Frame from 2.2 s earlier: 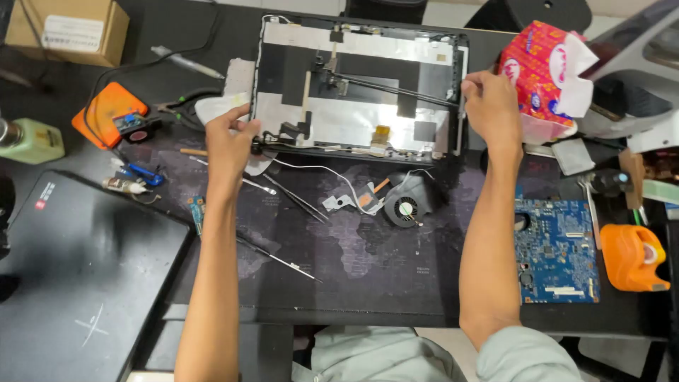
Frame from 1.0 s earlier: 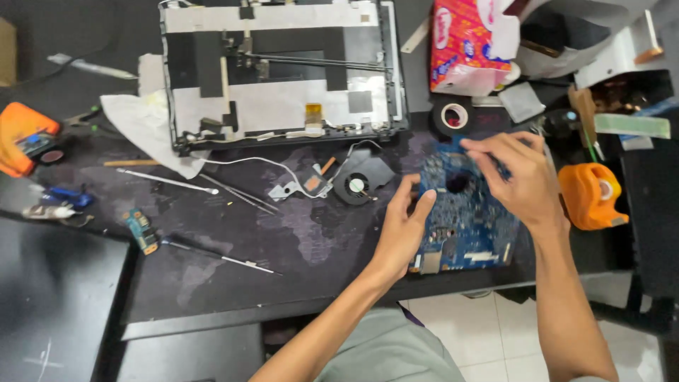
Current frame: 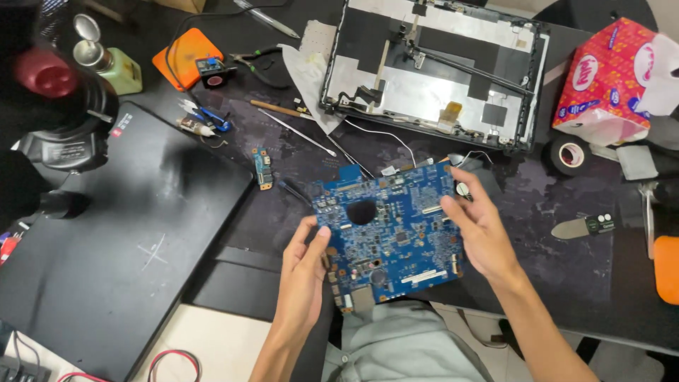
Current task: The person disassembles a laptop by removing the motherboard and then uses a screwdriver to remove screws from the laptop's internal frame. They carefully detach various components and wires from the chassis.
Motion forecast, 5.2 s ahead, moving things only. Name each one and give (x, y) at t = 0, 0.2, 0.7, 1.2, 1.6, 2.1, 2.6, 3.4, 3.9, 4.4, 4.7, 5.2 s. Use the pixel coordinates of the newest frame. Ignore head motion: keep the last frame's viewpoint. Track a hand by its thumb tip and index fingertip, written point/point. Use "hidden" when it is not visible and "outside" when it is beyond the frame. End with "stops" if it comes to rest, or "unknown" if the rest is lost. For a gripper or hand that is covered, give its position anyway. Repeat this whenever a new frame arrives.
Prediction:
blue laptop motherboard: (390, 236) (462, 245) (535, 258) (541, 251) (523, 242) stops
foil-lined laptop lid with wires: (435, 72) (435, 72) (435, 72) (435, 72) (438, 58) (436, 48) (423, 48) (324, 231) (274, 276) (246, 302) (232, 302) (197, 321)
pair of metal hinge brackets: (465, 68) (465, 68) (465, 68) (465, 68) (465, 68) (459, 49) (489, 14) (446, 50) (397, 66) (284, 129) stops
left hand: (324, 228)/(332, 221) (374, 217)/(386, 214) (377, 149)/(379, 137) (378, 126)/(376, 122) (376, 120)/(374, 125) (372, 108)/(370, 115) (364, 87)/(367, 82) (223, 240)/(235, 228) (211, 266)/(224, 259) (193, 271)/(208, 272) (180, 274)/(198, 272) (167, 287)/(173, 284)
right hand: (445, 201)/(444, 173) (521, 208)/(517, 182) (573, 209)/(564, 189) (551, 190)/(549, 184) (545, 186)/(546, 173) (481, 72)/(483, 63) (512, 51)/(515, 50) (481, 76)/(484, 80) (459, 84)/(459, 84) (387, 114)/(383, 106) (272, 208)/(258, 191) (219, 268)/(195, 248)

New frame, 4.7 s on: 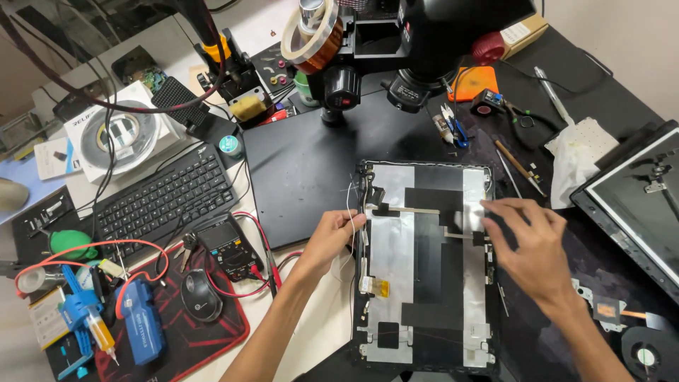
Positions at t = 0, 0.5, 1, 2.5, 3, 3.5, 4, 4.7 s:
foil-lined laptop lid with wires: (426, 265) (424, 260) (427, 253) (427, 234) (436, 239) (453, 214) (401, 212) (385, 208)
left hand: (365, 216)/(373, 224) (359, 218)/(357, 219) (317, 213)/(334, 234) (354, 275)/(372, 214) (393, 205)/(373, 164) (432, 163)/(422, 118) (451, 168)/(458, 145) (446, 198)/(453, 162)
right hand: (485, 226)/(484, 207) (413, 235)/(410, 209) (410, 241)/(412, 210) (423, 233)/(421, 210) (501, 260)/(515, 233) (519, 268)/(537, 237) (403, 288)/(389, 282) (527, 249)/(530, 243)

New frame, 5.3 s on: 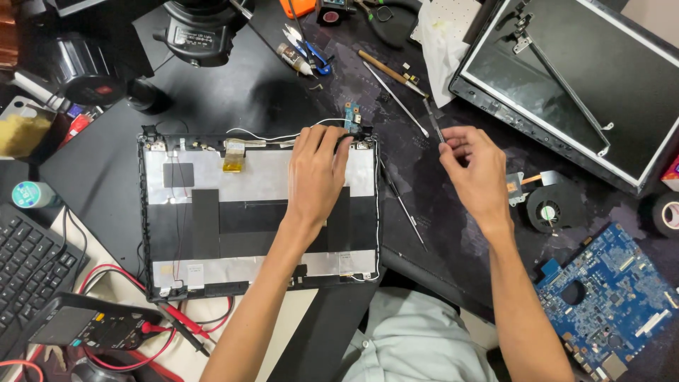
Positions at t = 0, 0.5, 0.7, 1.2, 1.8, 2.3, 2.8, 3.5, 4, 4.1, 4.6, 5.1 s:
foil-lined laptop lid with wires: (260, 214) (264, 218) (262, 215) (258, 230) (258, 227) (259, 224) (278, 227) (293, 240) (289, 232) stops
metal tweezers: (435, 125) (420, 123) (413, 125) (398, 113) (390, 111) (388, 109) (404, 102) (428, 86) (255, 112) (238, 113) (237, 120) (229, 161)
left hand: (350, 142)/(345, 134) (345, 151)/(341, 147) (344, 150)/(338, 147) (332, 161)/(327, 151) (292, 185)/(270, 150) (289, 184)/(269, 149) (309, 187)/(288, 151) (323, 217)/(309, 177) (161, 176)/(152, 170) (165, 176)/(154, 168) (176, 176)/(170, 163) (226, 176)/(222, 165)
right hand: (443, 147)/(445, 133) (411, 129)/(425, 114) (408, 132)/(421, 119) (393, 119)/(404, 105) (385, 115)/(398, 102) (388, 112)/(395, 101) (406, 103)/(417, 89) (428, 85)/(446, 70) (269, 111)/(271, 89) (251, 116)/(251, 92) (251, 129)/(255, 104) (245, 170)/(241, 158)

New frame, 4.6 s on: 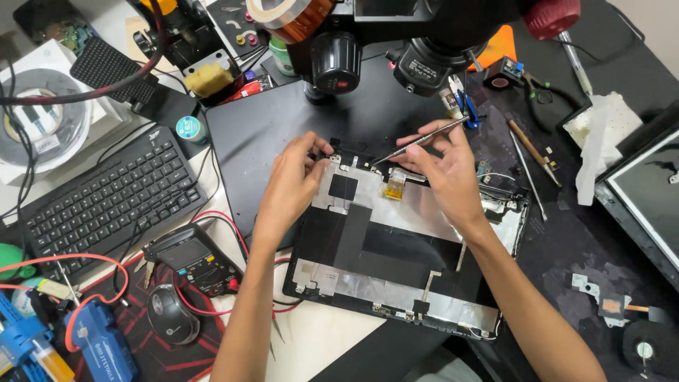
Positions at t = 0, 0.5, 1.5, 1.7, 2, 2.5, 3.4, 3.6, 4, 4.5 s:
foil-lined laptop lid with wires: (408, 242) (411, 247) (414, 254) stops
metal tweezers: (420, 139) (401, 170) (395, 173) (397, 178) (394, 178) (396, 178) (397, 177) (398, 177) (398, 176) (406, 175)
left hand: (328, 163)/(327, 150) (370, 178)/(372, 168) (376, 178)/(373, 169) (375, 179)/(372, 175) (373, 180)/(370, 177) stops
right hand: (414, 148)/(425, 129) (395, 181)/(393, 169) (385, 182)/(394, 169) (385, 185)/(391, 171) (383, 186)/(387, 174) (383, 187)/(387, 178) (386, 187)/(390, 178) (385, 187)/(389, 178) (388, 185)/(392, 177) (389, 179)/(391, 171)

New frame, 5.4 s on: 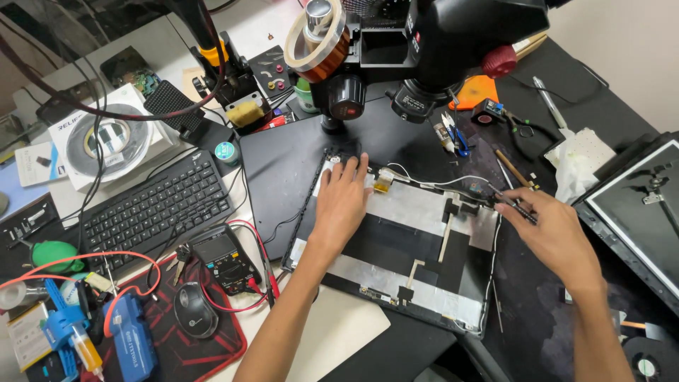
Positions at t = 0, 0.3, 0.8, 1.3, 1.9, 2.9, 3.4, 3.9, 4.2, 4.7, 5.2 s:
foil-lined laptop lid with wires: (395, 242) (392, 221) (389, 199) (390, 197) (389, 201) (387, 193) (386, 193) (389, 195) (390, 195) (394, 197) (395, 197)
metal tweezers: (513, 205) (507, 207) (501, 208) (506, 210) (503, 201) (447, 219) (433, 302) (425, 296) stops
left hand: (370, 193)/(365, 156) (363, 176)/(357, 141) (358, 157)/(349, 128) (363, 165)/(354, 129) (375, 223)/(372, 199) (396, 269)/(392, 247) (381, 270)/(396, 249) (382, 270)/(398, 251) (383, 270)/(398, 251) (384, 270)/(403, 252) (386, 271)/(404, 252)
right hand: (500, 207)/(504, 194) (493, 213)/(500, 195) (488, 213)/(498, 195) (492, 215)/(500, 198) (494, 211)/(497, 202) (442, 228)/(443, 214) (422, 295)/(429, 295) (420, 294)/(422, 294) (423, 298)/(421, 296) (422, 291)/(423, 296) (418, 295)/(422, 297)

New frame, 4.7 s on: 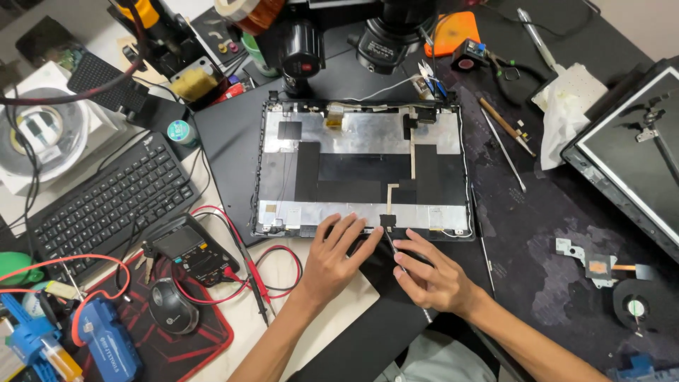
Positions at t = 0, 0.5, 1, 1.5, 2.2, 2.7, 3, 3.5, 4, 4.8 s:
foil-lined laptop lid with wires: (363, 170) (364, 169) (364, 169) (363, 170) (361, 170) (360, 172) (362, 178) (368, 197) (365, 205) (361, 206)
metal tweezers: (406, 272) (405, 271) (406, 270) (408, 271) (422, 264) (435, 269) (485, 252) (407, 162) (371, 139) (387, 116)
left hand: (360, 248)/(377, 227) (362, 248)/(378, 227) (362, 248)/(377, 228) (361, 247)/(377, 228) (363, 247)/(376, 229) (367, 248)/(373, 227) (359, 247)/(365, 213) (371, 268)/(373, 233) (384, 277)/(379, 240) (306, 145)/(307, 125)
right hand: (400, 265)/(400, 271) (397, 269)/(399, 272) (397, 268)/(399, 273) (400, 264)/(402, 270) (411, 254)/(412, 258) (412, 265)/(422, 261) (460, 246)/(453, 238) (406, 170)/(397, 166) (357, 147)/(367, 141) (374, 128)/(380, 125)

